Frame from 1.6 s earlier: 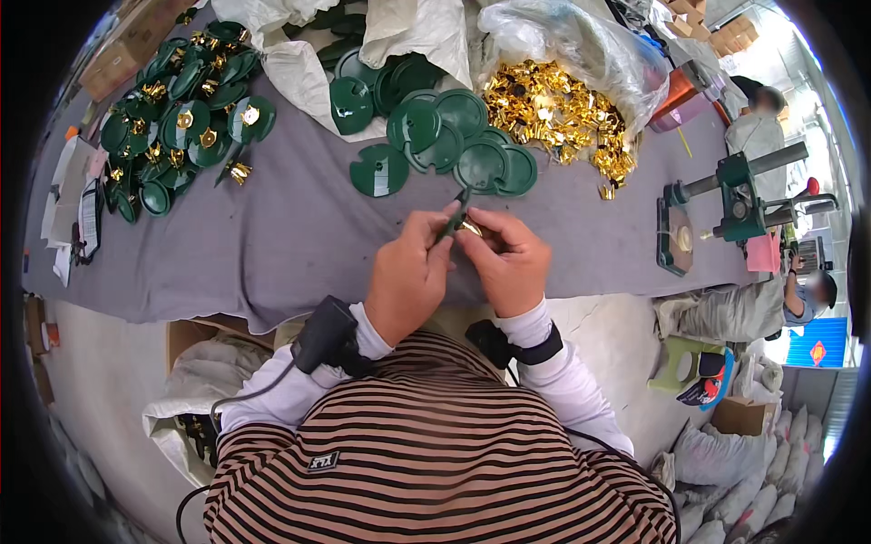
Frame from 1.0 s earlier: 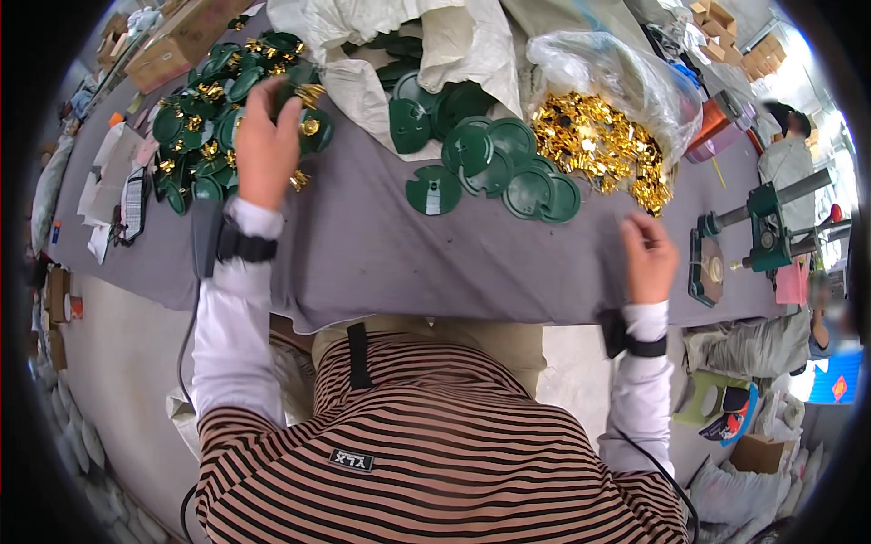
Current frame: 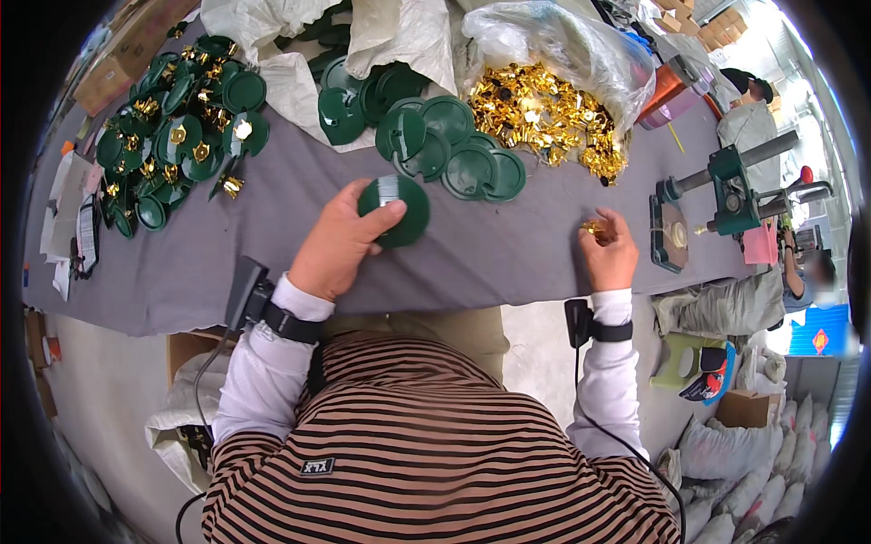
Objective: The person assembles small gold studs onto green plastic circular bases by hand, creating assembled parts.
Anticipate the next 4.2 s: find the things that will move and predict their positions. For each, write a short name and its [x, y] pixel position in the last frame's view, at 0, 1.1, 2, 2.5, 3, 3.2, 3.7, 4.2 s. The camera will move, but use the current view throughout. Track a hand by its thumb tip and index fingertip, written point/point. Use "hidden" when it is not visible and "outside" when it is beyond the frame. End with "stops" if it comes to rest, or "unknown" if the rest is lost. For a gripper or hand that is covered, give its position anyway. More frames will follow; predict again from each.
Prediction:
green plastic disc: [395, 211] [461, 227] hidden hidden hidden hidden hidden hidden
gold stud: [593, 228] [469, 237] hidden hidden hidden hidden hidden hidden
left hand: [401, 203]/[390, 191] [449, 260]/[455, 220] [325, 59]/[331, 41] [338, 75]/[329, 76] [352, 116]/[342, 108] [352, 124]/[339, 106] [508, 229]/[527, 187] [490, 160]/[492, 133]
right hand: [584, 232]/[593, 219] [466, 246]/[475, 230] [528, 247]/[528, 237] [520, 250]/[524, 239] [547, 214]/[545, 203] [546, 149]/[553, 145] [572, 200]/[578, 196] [572, 219]/[596, 200]

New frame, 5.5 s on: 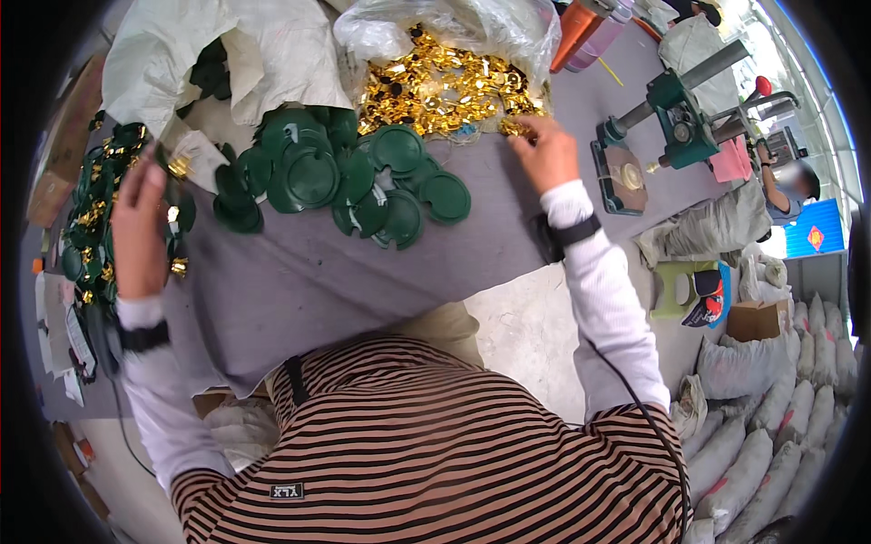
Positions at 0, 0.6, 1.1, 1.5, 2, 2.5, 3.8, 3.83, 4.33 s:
green plastic disc: [234, 190] [208, 200] [287, 213] [353, 236] [349, 259] hidden hidden hidden hidden
gold stud: [514, 129] [535, 145] [402, 225] [376, 246] [373, 251] hidden hidden hidden hidden
left hand: [161, 169]/[158, 151] [245, 232]/[213, 208] [278, 222]/[274, 216] [360, 260]/[347, 249] [354, 281]/[350, 258] [229, 204]/[207, 170] [333, 206]/[381, 217] [334, 207]/[381, 219] [356, 248]/[360, 233]
right hand: [512, 139]/[517, 121] [530, 150]/[539, 136] [401, 239]/[397, 211] [385, 257]/[376, 238] [379, 250]/[372, 233] [495, 200]/[496, 183] [394, 264]/[381, 243] [394, 265]/[382, 243] [377, 277]/[372, 251]

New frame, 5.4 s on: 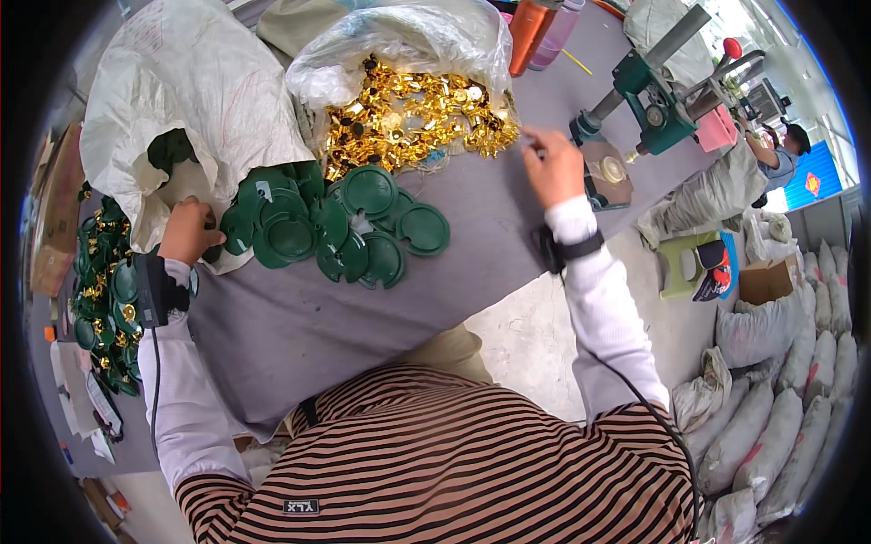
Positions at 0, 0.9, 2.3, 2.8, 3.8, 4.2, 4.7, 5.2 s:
green plastic disc: hidden [272, 262] [357, 262] [371, 281] hidden hidden hidden hidden
green plastic disc: hidden hidden [279, 243] [279, 243] [285, 239] [286, 247] [338, 285] [343, 304]
gold stud: hidden hidden hidden hidden [485, 153] [404, 234] [369, 278] [384, 288]
left hand: [218, 241]/[211, 221] [283, 279]/[251, 255] [352, 287]/[341, 275] [367, 309]/[367, 284] [296, 257]/[276, 217] [298, 266]/[275, 214] [340, 297]/[340, 247] [327, 290]/[359, 262]
right hand: [524, 152]/[522, 138] [511, 183]/[510, 169] [388, 299]/[381, 268] [388, 303]/[387, 283] [489, 160]/[496, 145] [408, 246]/[405, 216] [381, 293]/[364, 271] [390, 302]/[374, 278]

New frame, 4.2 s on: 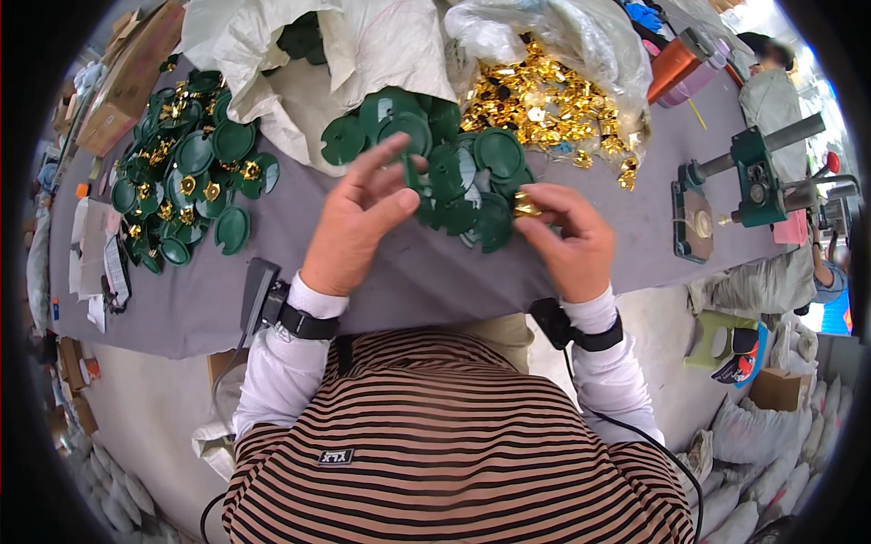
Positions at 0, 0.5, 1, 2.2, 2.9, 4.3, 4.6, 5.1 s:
green plastic disc: [411, 174] [458, 231] [456, 253] [196, 164] hidden hidden hidden hidden
gold stud: [525, 207] [482, 236] [492, 251] hidden hidden hidden hidden hidden
green plastic disc: hidden hidden hidden hidden hidden [484, 257] [480, 273] [457, 273]
gold stud: hidden hidden hidden hidden hidden [509, 265] [501, 282] [470, 284]
left hand: [414, 198]/[399, 139] [453, 245]/[459, 196] [444, 232]/[473, 217] [208, 171]/[194, 132] [362, 171]/[365, 124] [473, 246]/[486, 225] [481, 264]/[481, 244] [448, 300]/[449, 234]
right hand: [525, 219]/[533, 190] [485, 256]/[482, 227] [492, 267]/[488, 238] [463, 85]/[460, 55] [556, 135]/[547, 109] [514, 282]/[519, 252] [502, 297]/[501, 272] [486, 293]/[486, 264]

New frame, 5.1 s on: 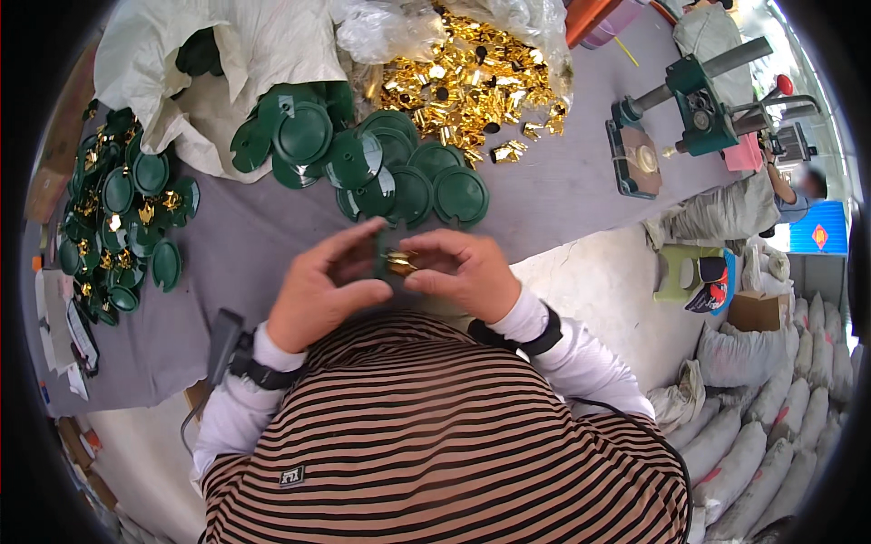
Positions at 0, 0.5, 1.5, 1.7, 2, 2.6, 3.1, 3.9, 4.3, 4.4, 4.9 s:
green plastic disc: hidden hidden [433, 200] [424, 215] [431, 196] [113, 147] hidden hidden hidden hidden hidden
gold stud: [508, 152] [518, 153] [450, 201] [443, 219] [435, 212] [123, 141] hidden hidden hidden hidden hidden
green plastic disc: [303, 133] [303, 133] [303, 133] [303, 133] [303, 133] [303, 133] [316, 129] [243, 153] [205, 174] [173, 164] hidden
gold stud: hidden hidden [512, 150] [512, 150] [512, 150] [516, 151] [466, 154] [261, 156] [197, 160] [165, 152] hidden
left hand: [378, 284]/[368, 215] [340, 191]/[341, 140] [433, 220]/[422, 196] [423, 222]/[422, 207] [419, 228]/[422, 200] [150, 135]/[119, 122] [314, 141]/[315, 124] [241, 167]/[233, 145] [198, 175]/[192, 154] [159, 168]/[152, 154] [283, 159]/[269, 131]
right hand: [419, 269]/[414, 239] [507, 161]/[508, 139] [451, 223]/[461, 189] [448, 228]/[452, 199] [437, 224]/[439, 200] [515, 158]/[518, 139] [467, 168]/[476, 139] [417, 208]/[418, 178] [495, 198]/[494, 181] [508, 199]/[506, 185] [472, 165]/[466, 148]

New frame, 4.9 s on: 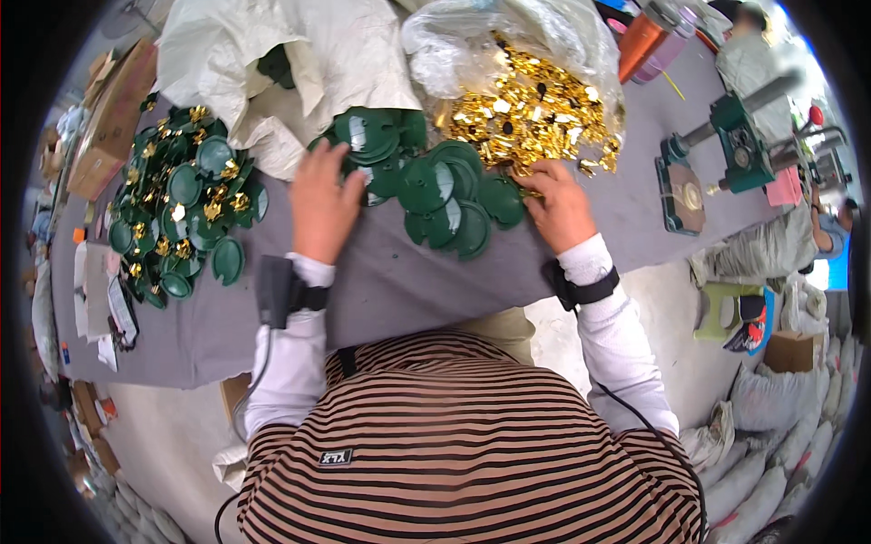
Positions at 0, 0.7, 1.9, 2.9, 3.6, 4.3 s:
green plastic disc: [331, 152] [319, 166] [339, 190] hidden hidden hidden
gold stud: [528, 188] [547, 199] [371, 186] hidden hidden hidden
green plastic disc: hidden hidden hidden [436, 227] [269, 165] hidden
gold stud: hidden hidden hidden [470, 232] [292, 154] hidden
left hand: [355, 177]/[342, 149] [321, 181]/[300, 146] [336, 193]/[323, 176] [424, 218]/[431, 178] [292, 187]/[271, 126] [377, 161]/[372, 139]
right hand: [531, 198]/[526, 181] [545, 209]/[553, 190] [505, 216]/[512, 186] [475, 244]/[478, 214] [492, 240]/[498, 202] [538, 174]/[547, 169]

